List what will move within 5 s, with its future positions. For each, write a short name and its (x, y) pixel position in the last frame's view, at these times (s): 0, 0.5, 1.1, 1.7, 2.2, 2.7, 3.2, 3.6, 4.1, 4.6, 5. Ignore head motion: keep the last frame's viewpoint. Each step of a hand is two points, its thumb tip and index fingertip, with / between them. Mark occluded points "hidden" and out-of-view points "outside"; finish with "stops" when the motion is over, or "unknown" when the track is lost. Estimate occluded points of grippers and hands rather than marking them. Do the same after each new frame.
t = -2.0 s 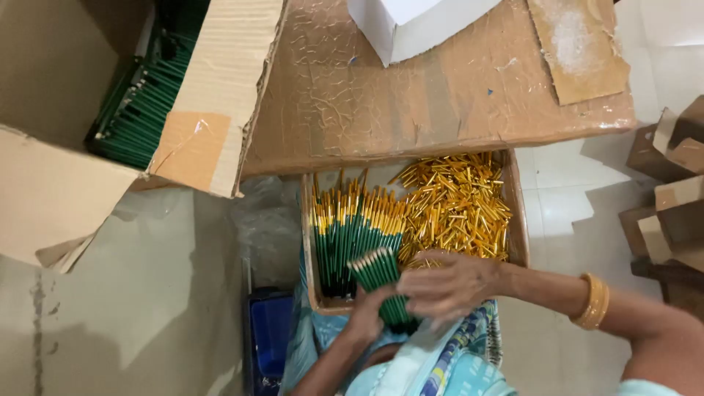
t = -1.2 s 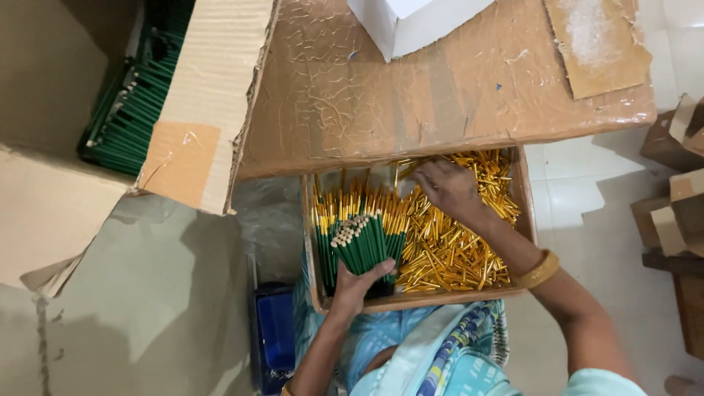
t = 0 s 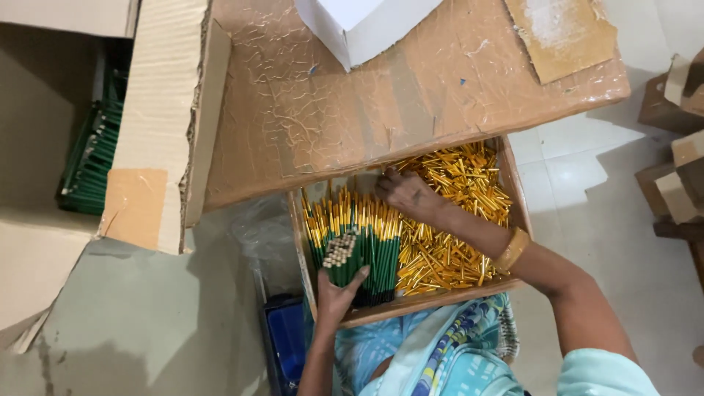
bundle of green brush handles: (343, 261) (337, 256) (349, 258) (337, 261) (337, 254) (361, 271) (346, 273) (339, 260) (363, 273) (339, 272) (339, 260)
gold brush tip: hidden (394, 194) (395, 212) hidden hidden hidden hidden hidden hidden hidden hidden
left hand: (368, 270)/(360, 266) (364, 265)/(358, 252) (374, 267)/(362, 252) (365, 270)/(357, 256) (366, 265)/(363, 254) (367, 284)/(356, 259) (369, 281)/(360, 272) (368, 270)/(366, 260) (379, 268)/(369, 262) (366, 279)/(358, 270) (369, 271)/(364, 261)
right hand: (393, 193)/(375, 184) (390, 199)/(386, 200) (392, 218)/(390, 223) (397, 183)/(395, 174) (401, 200)/(397, 203) (380, 208)/(388, 213) (390, 183)/(390, 179) (397, 204)/(393, 209) (388, 219)/(389, 225) (387, 184)/(385, 181) (391, 205)/(388, 208)

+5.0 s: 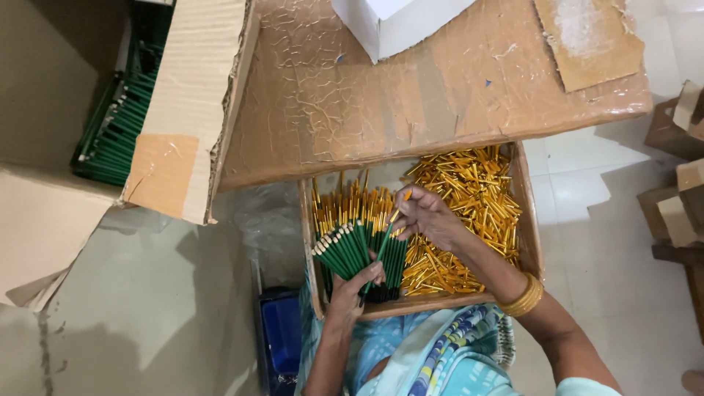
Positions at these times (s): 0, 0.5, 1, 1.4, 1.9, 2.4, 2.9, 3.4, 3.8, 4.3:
bundle of green brush handles: (347, 253) (345, 251) (363, 269) (343, 264) (351, 251) (361, 263) (341, 262) (345, 249) (366, 266) (341, 256)
gold brush tip: hidden hidden hidden hidden (408, 203) (401, 223) hidden hidden hidden hidden
left hand: (376, 265)/(371, 255) (376, 266)/(374, 255) (371, 276)/(360, 257) (368, 274)/(360, 269) (382, 264)/(374, 256) (384, 269)/(375, 260) (369, 272)/(365, 266) (377, 260)/(374, 252) (370, 269)/(365, 256) (369, 265)/(361, 253)
right hand: (403, 202)/(399, 204) (411, 202)/(407, 206) (399, 212)/(399, 214) (411, 173)/(406, 164) (406, 199)/(402, 205) (401, 221)/(401, 228) (408, 186)/(403, 183) (407, 201)/(405, 204) (410, 206)/(404, 209) (400, 184)/(395, 173)

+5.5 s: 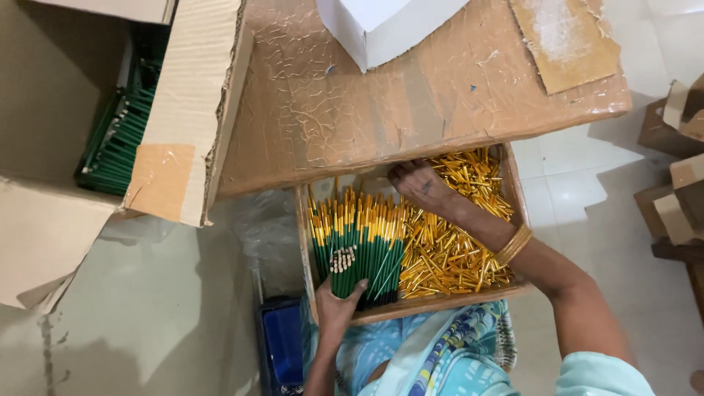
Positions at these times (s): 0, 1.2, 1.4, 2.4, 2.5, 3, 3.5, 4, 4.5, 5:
bundle of green brush handles: (344, 271) (345, 257) (359, 263) (343, 256) (344, 258) (344, 275) (339, 254) (356, 270) (343, 269) (339, 255)
left hand: (364, 282)/(354, 273) (374, 268)/(371, 259) (380, 267)/(370, 254) (373, 265)/(370, 257) (376, 265)/(370, 258) (365, 280)/(354, 266) (367, 262)/(365, 254) (372, 268)/(362, 262) (363, 277)/(357, 273) (367, 265)/(364, 258)
right hand: (403, 180)/(398, 173) (401, 213)/(399, 214) (398, 226)/(399, 228) (402, 208)/(399, 212) (399, 214)/(397, 217) (420, 182)/(417, 192) (395, 199)/(391, 203) (391, 221)/(390, 221) (408, 185)/(397, 170) (397, 207)/(395, 211)

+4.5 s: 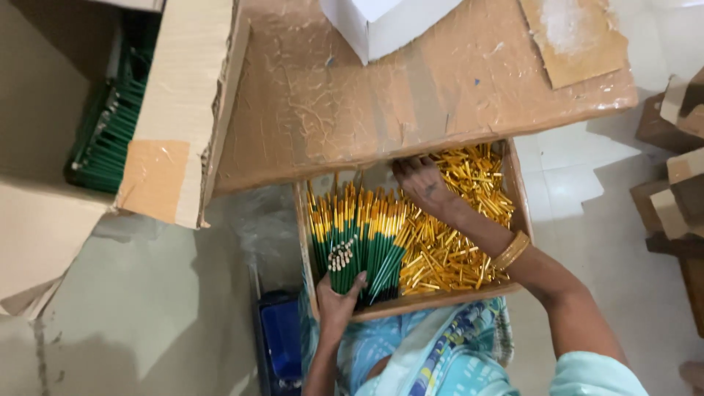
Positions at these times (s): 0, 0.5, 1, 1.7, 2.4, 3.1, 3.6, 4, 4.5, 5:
bundle of green brush handles: (342, 266) (338, 253) (362, 272) (329, 265) (347, 251) (333, 258) (361, 266) (339, 274) (335, 251) (360, 271)
gold brush tip: hidden hidden hidden hidden hidden (391, 195) (395, 216) hidden hidden hidden
left hand: (363, 274)/(357, 270) (367, 263)/(364, 255) (361, 283)/(353, 261) (354, 272)/(348, 261) (376, 261)/(374, 259) (361, 267)/(355, 257) (375, 263)/(367, 259) (359, 279)/(351, 267) (363, 256)/(361, 251) (360, 275)/(354, 264)
right hand: (409, 181)/(397, 165) (398, 205)/(396, 208) (405, 219)/(401, 217) (419, 168)/(410, 155) (400, 218)/(400, 218) (386, 200)/(384, 201) (393, 221)/(393, 225) (394, 191)/(401, 205) (391, 200)/(390, 203) (397, 210)/(402, 214)

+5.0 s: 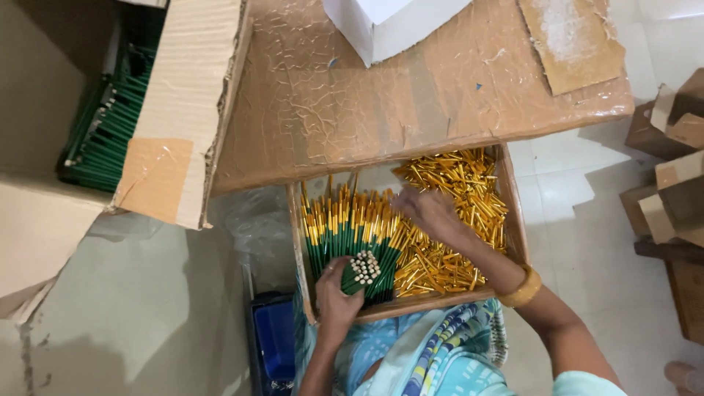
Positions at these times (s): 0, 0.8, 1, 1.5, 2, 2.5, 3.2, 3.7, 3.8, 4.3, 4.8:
bundle of green brush handles: (360, 272) (345, 250) (347, 254) (350, 272) (337, 254) (353, 257) (335, 256) (363, 272) (367, 276) (334, 267) (340, 262)
gold brush tip: hidden hidden hidden hidden (399, 183) (399, 215) hidden hidden hidden hidden hidden
gold brush tip: hidden hidden hidden hidden hidden hidden (387, 200) (394, 225) (389, 234) hidden hidden
gold brush tip: hidden hidden hidden hidden hidden hidden hidden hidden hidden (387, 191) (395, 219)
left hand: (360, 275)/(354, 264) (373, 260)/(371, 251) (377, 260)/(373, 253) (362, 279)/(351, 263) (366, 259)/(362, 251) (376, 260)/(369, 252) (362, 263)/(359, 254) (377, 269)/(371, 263) (369, 283)/(363, 266) (359, 273)/(355, 261) (369, 266)/(367, 261)
right hand: (397, 211)/(402, 215) (406, 206)/(402, 210) (406, 209)/(404, 213) (400, 194)/(396, 186) (397, 191)/(397, 186) (396, 218)/(397, 220) (383, 206)/(380, 204) (391, 231)/(393, 234) (392, 233)/(391, 236) (384, 203)/(382, 198) (393, 223)/(392, 227)

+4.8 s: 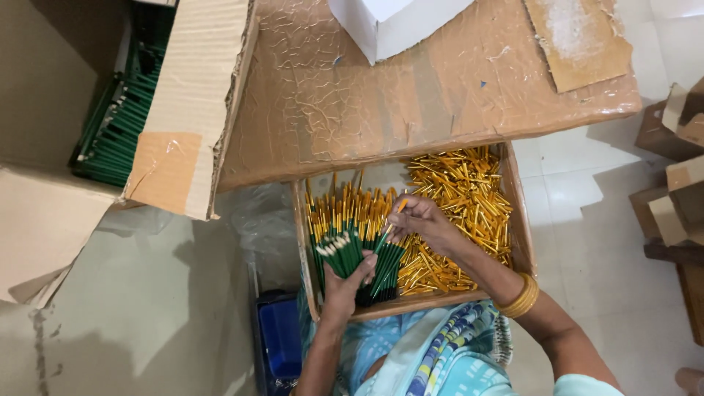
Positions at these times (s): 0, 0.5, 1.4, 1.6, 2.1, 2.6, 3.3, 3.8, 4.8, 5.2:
gold brush tip: hidden hidden hidden hidden hidden hidden hidden hidden (398, 182) (394, 211)
left hand: (371, 260)/(370, 255) (357, 274)/(352, 272) (374, 255)/(375, 247) (376, 257)/(375, 251) (355, 274)/(345, 261) (367, 254)/(370, 244) (358, 272)/(354, 266) (371, 258)/(374, 250) (358, 260)/(355, 250) (369, 258)/(368, 248)
right hand: (395, 217)/(394, 221) (409, 179)/(413, 179) (405, 200)/(403, 204) (399, 211)/(401, 216) (401, 177)/(394, 164) (400, 204)/(396, 207) (395, 181)/(394, 171) (400, 205)/(396, 211) (392, 189)/(392, 186) (393, 212)/(391, 216)

